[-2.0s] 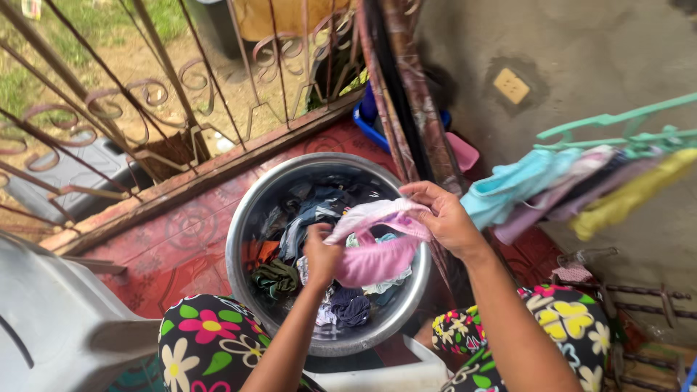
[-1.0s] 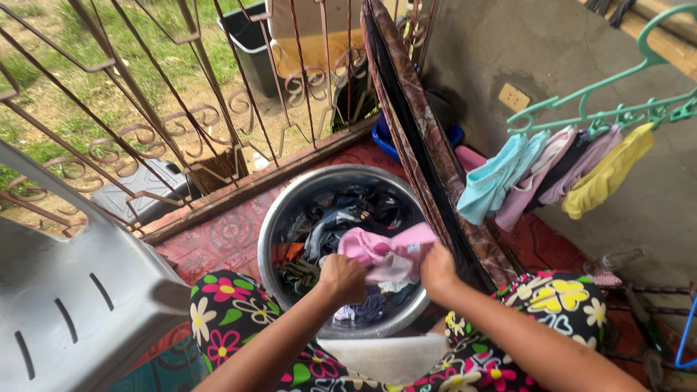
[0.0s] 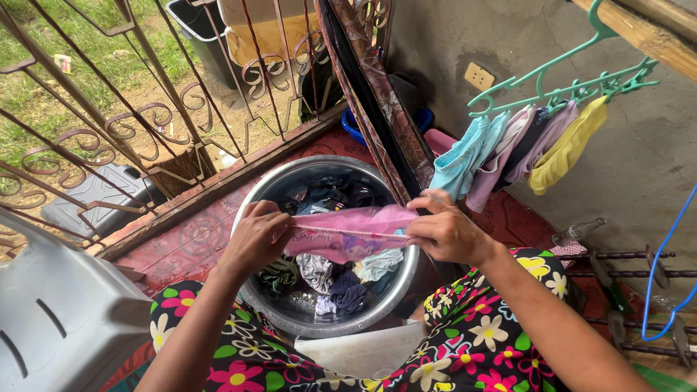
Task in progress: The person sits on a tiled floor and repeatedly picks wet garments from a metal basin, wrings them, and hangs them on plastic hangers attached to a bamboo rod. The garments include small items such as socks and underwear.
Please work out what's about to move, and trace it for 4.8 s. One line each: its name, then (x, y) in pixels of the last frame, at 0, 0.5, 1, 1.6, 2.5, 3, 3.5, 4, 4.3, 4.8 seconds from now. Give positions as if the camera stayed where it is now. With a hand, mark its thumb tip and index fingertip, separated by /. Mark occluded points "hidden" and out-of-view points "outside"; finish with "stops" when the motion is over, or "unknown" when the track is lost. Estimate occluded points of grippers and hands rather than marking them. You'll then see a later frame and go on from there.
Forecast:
pink underwear: (348, 233) (383, 208) (420, 249) (407, 258) (407, 234) (489, 206) (574, 189) (604, 159) (603, 158) (594, 183)
mint green clip hanger: (572, 71) (572, 71) (572, 71) (572, 71) (572, 71) (572, 71) (608, 71) (570, 71) (577, 72) (590, 69)
left hand: (294, 232)/(290, 229) (357, 274)/(368, 259) (373, 244)/(384, 234) (368, 230)/(374, 238) (377, 203)/(382, 181) (485, 180)/(485, 169) (611, 124)/(603, 102) (640, 86)/(625, 71) (644, 110)/(648, 85) (627, 129)/(640, 104)
right hand: (416, 237)/(411, 229) (430, 175)/(435, 163) (410, 213)/(404, 200) (438, 230)/(429, 221) (442, 244)/(438, 222) (520, 211)/(511, 190) (602, 155)/(606, 151) (642, 118)/(655, 107) (641, 115)/(642, 107) (630, 143)/(630, 142)

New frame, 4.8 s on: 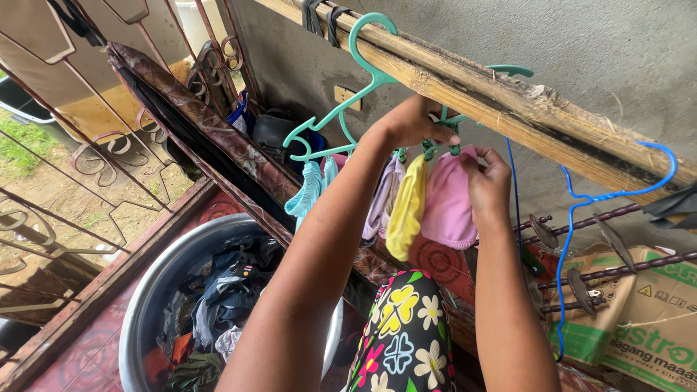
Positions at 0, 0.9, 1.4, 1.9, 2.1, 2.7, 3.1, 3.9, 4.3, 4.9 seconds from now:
pink underwear: (449, 199) (443, 193) (422, 129) stops
white patterned underwear: (228, 343) (228, 343) (228, 343) (228, 343) (228, 343) (262, 337) (242, 314) (355, 257) (346, 252) (406, 234)
left hand: (453, 144)/(458, 116) (447, 140)/(430, 129) (372, 198)/(366, 176) outside/(181, 381) (156, 351)/(154, 342) (147, 329)/(140, 320) (143, 321)/(141, 318) (305, 254)/(307, 230) (395, 197)/(418, 202) (419, 214)/(421, 182)
right hand: (464, 154)/(464, 152) (458, 143)/(464, 137) (434, 172)/(450, 153) (259, 300)/(260, 296) (269, 319)/(270, 317) (265, 345)/(267, 343) (253, 303)/(250, 294) (399, 224)/(391, 204) (407, 222)/(411, 211) (413, 201)/(413, 177)

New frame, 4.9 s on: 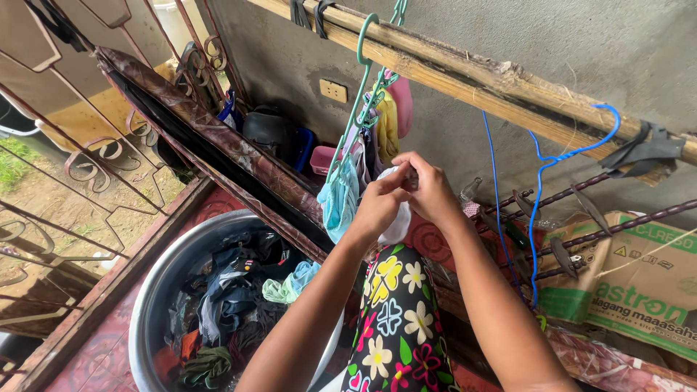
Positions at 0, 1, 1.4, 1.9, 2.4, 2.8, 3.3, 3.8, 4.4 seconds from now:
white patterned underwear: (394, 212) (441, 158) (429, 159) (437, 156) (438, 159) (441, 173) (427, 181) (429, 186) (432, 172)
mint green clip hanger: (370, 87) (386, 95) (373, 87) (378, 90) (373, 95) (368, 88) (353, 89) (363, 97) (361, 91)
left hand: (406, 195)/(407, 165) (359, 138)/(349, 133) (328, 107)/(322, 105) (327, 102)/(326, 99) (323, 94)/(316, 102) (346, 101)/(332, 77) (418, 130)/(430, 123) (430, 127)/(431, 127) (422, 138)/(433, 110)
right hand: (400, 182)/(398, 161) (453, 125)/(456, 121) (442, 109)/(448, 107) (455, 108)/(459, 108) (458, 121)/(460, 117) (458, 132)/(465, 133) (449, 150)/(450, 147) (443, 140)/(444, 136) (441, 128)/(439, 124)

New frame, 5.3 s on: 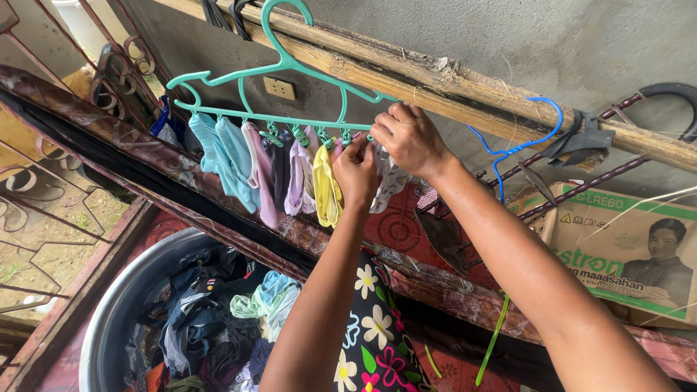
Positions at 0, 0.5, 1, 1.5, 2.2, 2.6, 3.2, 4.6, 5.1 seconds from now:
white patterned underwear: (388, 181) (370, 189) (369, 198) (357, 186) (352, 199) (347, 208) (336, 214) hidden hidden
mint green clip hanger: (292, 95) (273, 83) (278, 82) (287, 87) (282, 91) (281, 93) (311, 95) stops
left hand: (370, 144)/(364, 137) (345, 150)/(349, 148) (340, 145)/(352, 142) (351, 147)/(349, 143) (349, 163)/(349, 153) (341, 160)/(339, 151) (349, 224)/(339, 216) outside/(81, 381) outside
right hand: (380, 137)/(379, 135) (349, 143)/(347, 139) (353, 144)/(350, 139) (364, 144)/(363, 141) (353, 156)/(354, 156) (349, 171)/(349, 170) (360, 176)/(353, 161) (282, 381)/(281, 381) (238, 381)/(239, 380)

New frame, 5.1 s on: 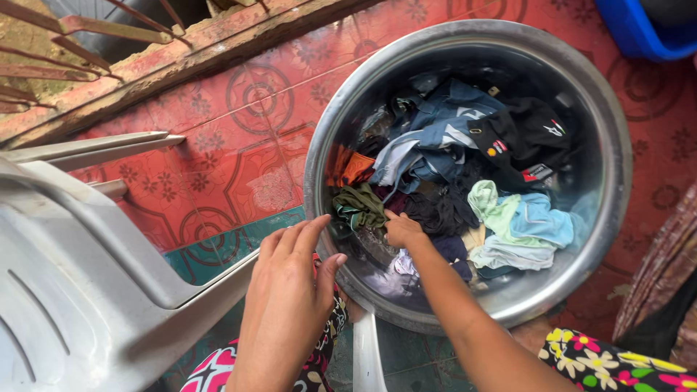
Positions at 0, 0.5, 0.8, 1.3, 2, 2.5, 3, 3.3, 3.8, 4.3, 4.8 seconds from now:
olive green underwear: (358, 206) (410, 231) (443, 240) outside outside outside outside outside hidden hidden hidden
left hand: (339, 259)/(321, 216) (350, 244)/(330, 206) (374, 219)/(356, 191) (558, 378)/(566, 353) outside outside outside outside unknown
right hand: (388, 236)/(386, 232) (437, 235)/(440, 225) (457, 237)/(454, 224) outside outside outside outside outside unknown

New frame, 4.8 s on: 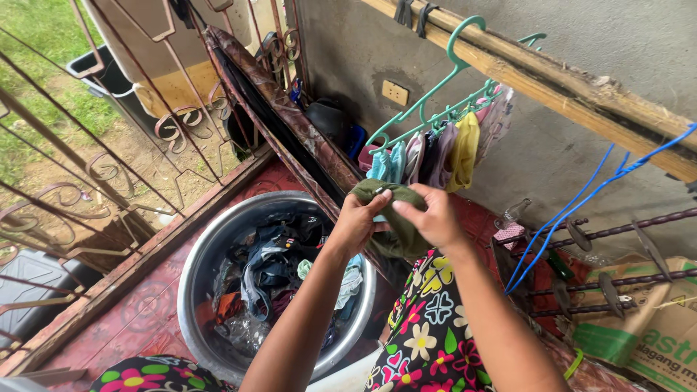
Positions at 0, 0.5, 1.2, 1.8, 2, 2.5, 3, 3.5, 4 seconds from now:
olive green underwear: (394, 218) (431, 214) (435, 166) (481, 166) (491, 164) (500, 88) (508, 86) (526, 105) (545, 109)
mint green clip hanger: (449, 95) (449, 95) (449, 95) (433, 98) (427, 106) (419, 112) (415, 118) (428, 114) (430, 115)
left hand: (388, 190)/(395, 186) (409, 235)/(396, 237) (408, 144)/(441, 163) (461, 103)/(470, 86) (463, 92)/(464, 82) (466, 60)/(463, 55) (492, 78)/(497, 70) (526, 94)/(530, 89) (537, 104)/(540, 100)
right hand: (397, 203)/(395, 194) (439, 168)/(452, 160) (434, 170)/(443, 161) (515, 128)/(520, 127) (534, 111)/(539, 108) (518, 60)/(520, 58) (516, 69)/(519, 63) (540, 97)/(544, 90) (558, 103)/(563, 96)

